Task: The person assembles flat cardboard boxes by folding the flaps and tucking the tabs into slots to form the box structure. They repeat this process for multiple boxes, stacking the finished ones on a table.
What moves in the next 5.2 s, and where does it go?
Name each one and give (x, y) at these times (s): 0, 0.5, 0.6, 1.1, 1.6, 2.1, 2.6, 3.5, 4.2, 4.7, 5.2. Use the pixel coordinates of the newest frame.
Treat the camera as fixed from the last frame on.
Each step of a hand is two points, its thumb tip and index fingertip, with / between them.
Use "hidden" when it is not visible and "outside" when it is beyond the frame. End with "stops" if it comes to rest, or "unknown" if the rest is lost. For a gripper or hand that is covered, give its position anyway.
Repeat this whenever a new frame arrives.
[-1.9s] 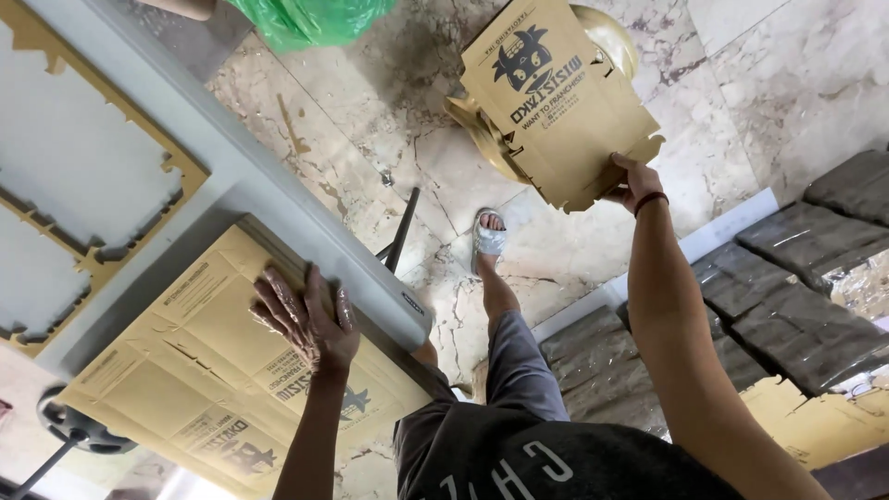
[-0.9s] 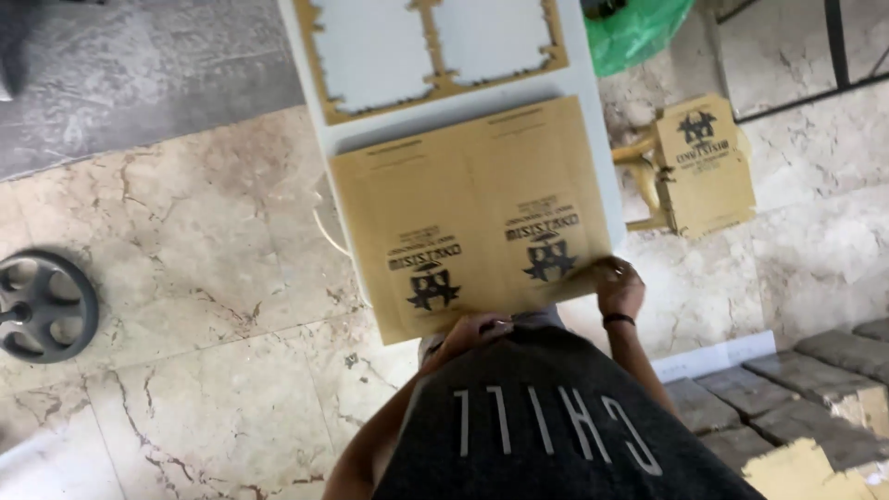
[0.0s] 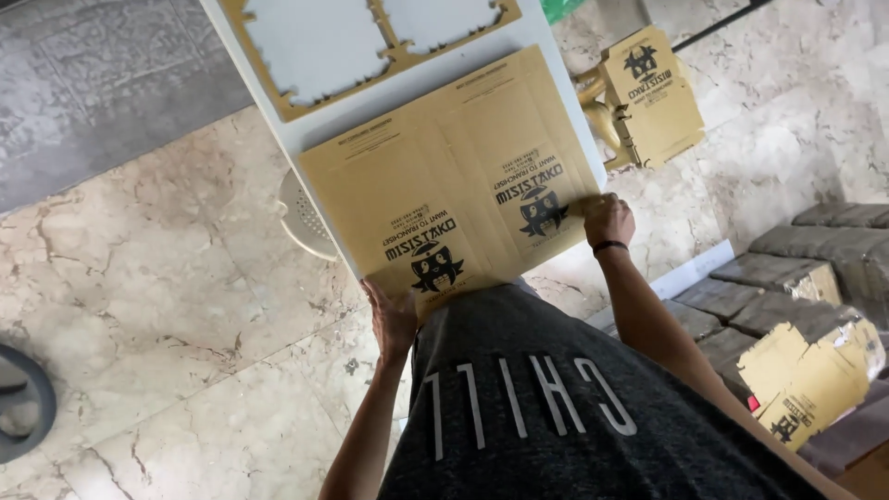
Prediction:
large cardboard sheet with two printed logos: (451, 187) (454, 190) (455, 188) (468, 190) (463, 199) (469, 218) (468, 206) (481, 204) (491, 203) (481, 203) (480, 202)
left hand: (416, 290)/(366, 274) (413, 301)/(366, 279) (414, 303)/(367, 279) (419, 302)/(374, 279) (400, 321)/(383, 304) (455, 289)/(430, 276) (574, 256)/(573, 196) (575, 239)/(575, 197) (570, 215)/(568, 153) (579, 171)/(534, 124) (578, 171)/(533, 121)
right hand: (591, 201)/(599, 202) (586, 207)/(607, 191) (589, 192)/(602, 189) (590, 209)/(591, 216) (592, 221)/(591, 232) (613, 240)/(596, 247) (580, 259)/(583, 275) (601, 256)/(596, 268) (604, 207)/(615, 235) (590, 178)/(592, 203) (592, 173)/(612, 197)

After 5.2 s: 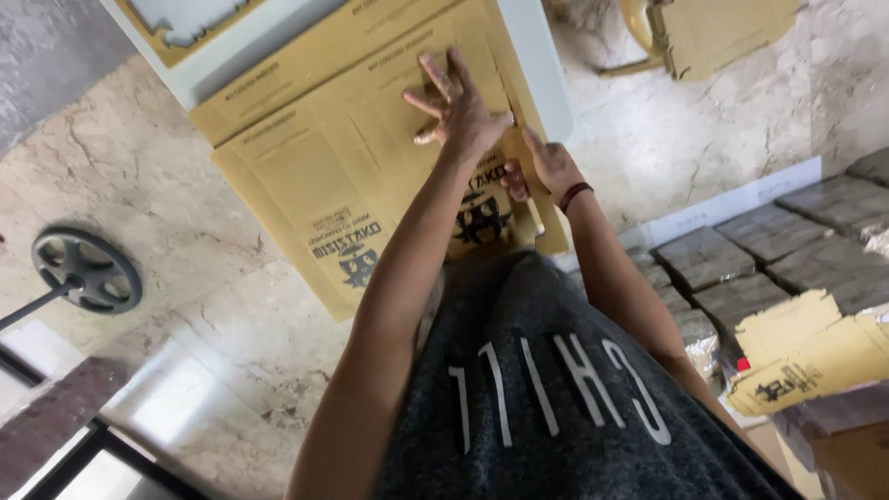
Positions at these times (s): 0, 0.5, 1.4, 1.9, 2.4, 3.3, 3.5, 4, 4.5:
large cardboard sheet with two printed logos: (386, 160) (386, 152) (377, 169) (368, 171) (375, 172) (387, 190) (386, 191) (379, 199) (391, 198)
left hand: (511, 119)/(447, 50) (507, 144)/(455, 69) (481, 149)/(490, 96) (462, 131)/(486, 100) (456, 139)/(490, 98) (382, 274)/(362, 234) (384, 277)/(370, 232) (399, 276)/(372, 221) (391, 279)/(368, 214)
right hand: (523, 127)/(547, 161) (527, 120)/(517, 156) (489, 104)/(512, 114) (475, 97)/(499, 128) (518, 85)/(532, 112) (394, 298)/(394, 285) (394, 291)/(401, 289) (397, 290)/(406, 300) (354, 304)/(357, 308)

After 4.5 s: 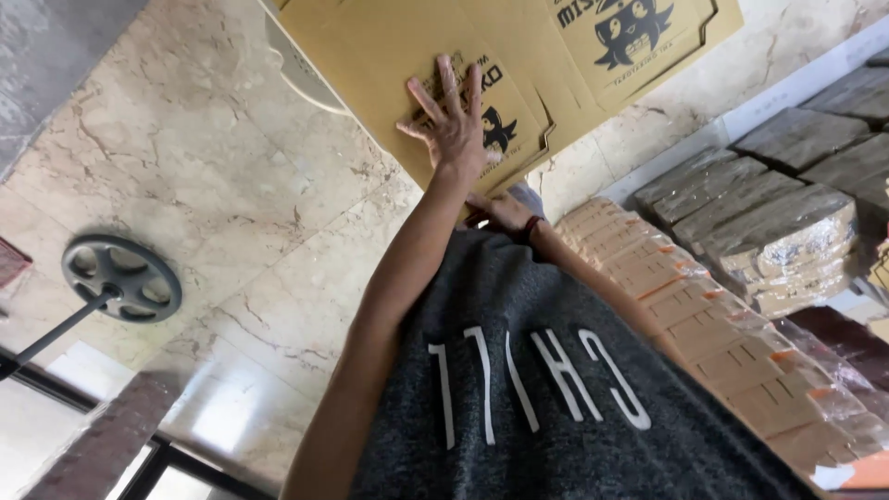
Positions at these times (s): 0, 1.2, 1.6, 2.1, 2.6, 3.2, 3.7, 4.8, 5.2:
large cardboard sheet with two printed logos: (500, 35) outside outside outside (433, 17) outside outside (461, 1) outside
left hand: (500, 159)/(472, 64) (399, 144)/(425, 163) (408, 123)/(428, 129) (379, 135)/(413, 135) (385, 117)/(412, 124) (376, 109)/(410, 117) (389, 103)/(416, 120) (357, 104)/(389, 132) (362, 121)/(332, 123)
right hand: (463, 194)/(459, 209) (428, 132)/(465, 128) (433, 148)/(467, 135) (394, 124)/(435, 112) (336, 140)/(392, 147) (344, 131)/(395, 113) (359, 114)/(412, 112) (369, 117)/(406, 121) outside

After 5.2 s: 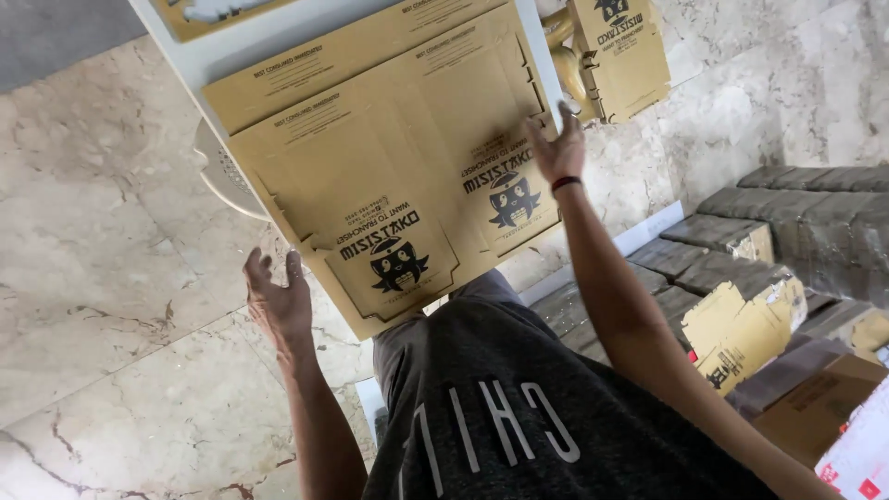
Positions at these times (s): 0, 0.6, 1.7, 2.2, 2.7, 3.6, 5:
large cardboard sheet with two printed logos: (400, 169) (439, 142) (431, 134) (423, 149) (428, 145) (437, 124) (429, 174)
left hand: (290, 252)/(258, 249) (516, 68)/(501, 10) (517, 37)/(507, 19) (498, 47)/(505, 38) (515, 47)/(507, 39) (521, 16)/(522, 27) (363, 318)/(320, 308)
right hand: (524, 121)/(558, 101) (572, 196)/(588, 176) (529, 46)/(523, 66) (522, 25)/(523, 51) (511, 33)/(517, 48) (517, 32)/(529, 62) (479, 270)/(468, 280)

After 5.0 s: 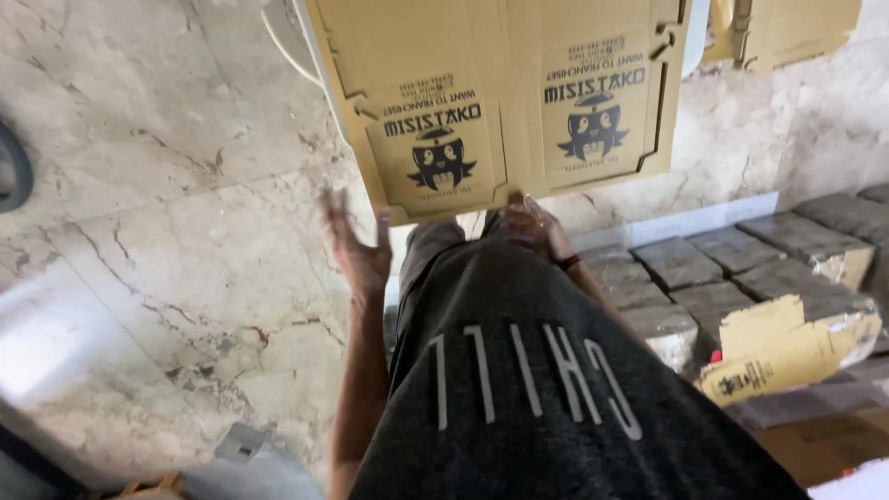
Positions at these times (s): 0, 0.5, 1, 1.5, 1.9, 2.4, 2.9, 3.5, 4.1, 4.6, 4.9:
large cardboard sheet with two printed logos: (503, 67) (502, 73) (508, 67) (504, 51) (507, 54) (526, 37) (524, 36) (519, 32) (510, 54) (499, 62) (520, 53)
left hand: (387, 210)/(344, 185) (504, 173)/(549, 145) (515, 202)/(504, 210) (521, 201)/(510, 211) (499, 56)/outside (467, 63)/outside (495, 78)/outside (482, 83)/(440, 2) (454, 91)/outside (533, 95)/(529, 119) (529, 68)/(519, 91)
right hand: (524, 196)/(510, 204) (520, 184)/(518, 173) (520, 202)/(521, 214) (507, 88)/(517, 100) (502, 97)/(506, 127) (498, 98)/(490, 129) (511, 78)/(501, 110) (520, 72)/(507, 106) (511, 99)/(502, 114) (521, 111)/(541, 134) (545, 68)/(571, 97)

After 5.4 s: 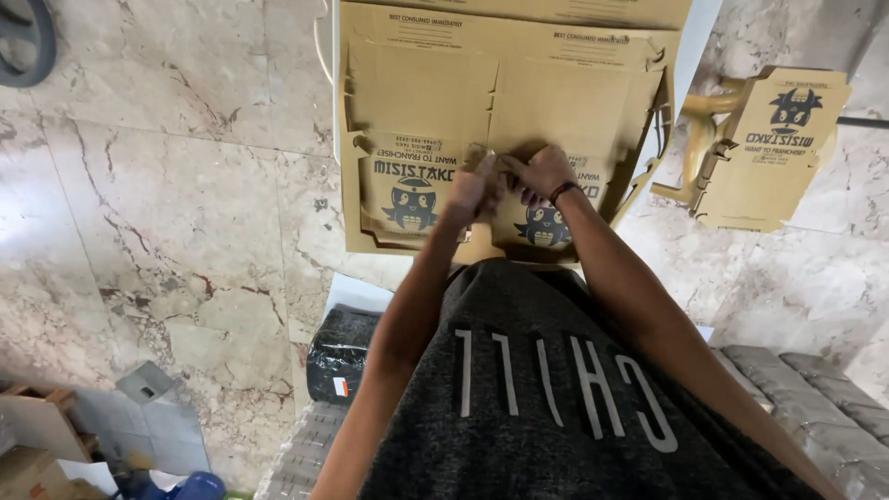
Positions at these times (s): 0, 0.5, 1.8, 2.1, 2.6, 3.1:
large cardboard sheet with two printed logos: (496, 139) (504, 127) (486, 119) (496, 118) (482, 119) (473, 138)
left hand: (494, 155)/(499, 170) (532, 173)/(538, 167) (485, 123)/(498, 149) (508, 105)/(507, 152) (503, 154)/(502, 157) (466, 262)/(480, 258)
right hand: (489, 167)/(517, 195) (512, 142)/(537, 145) (487, 124)/(511, 152) (485, 101)/(501, 104) (507, 124)/(521, 146) (547, 278)/(553, 266)

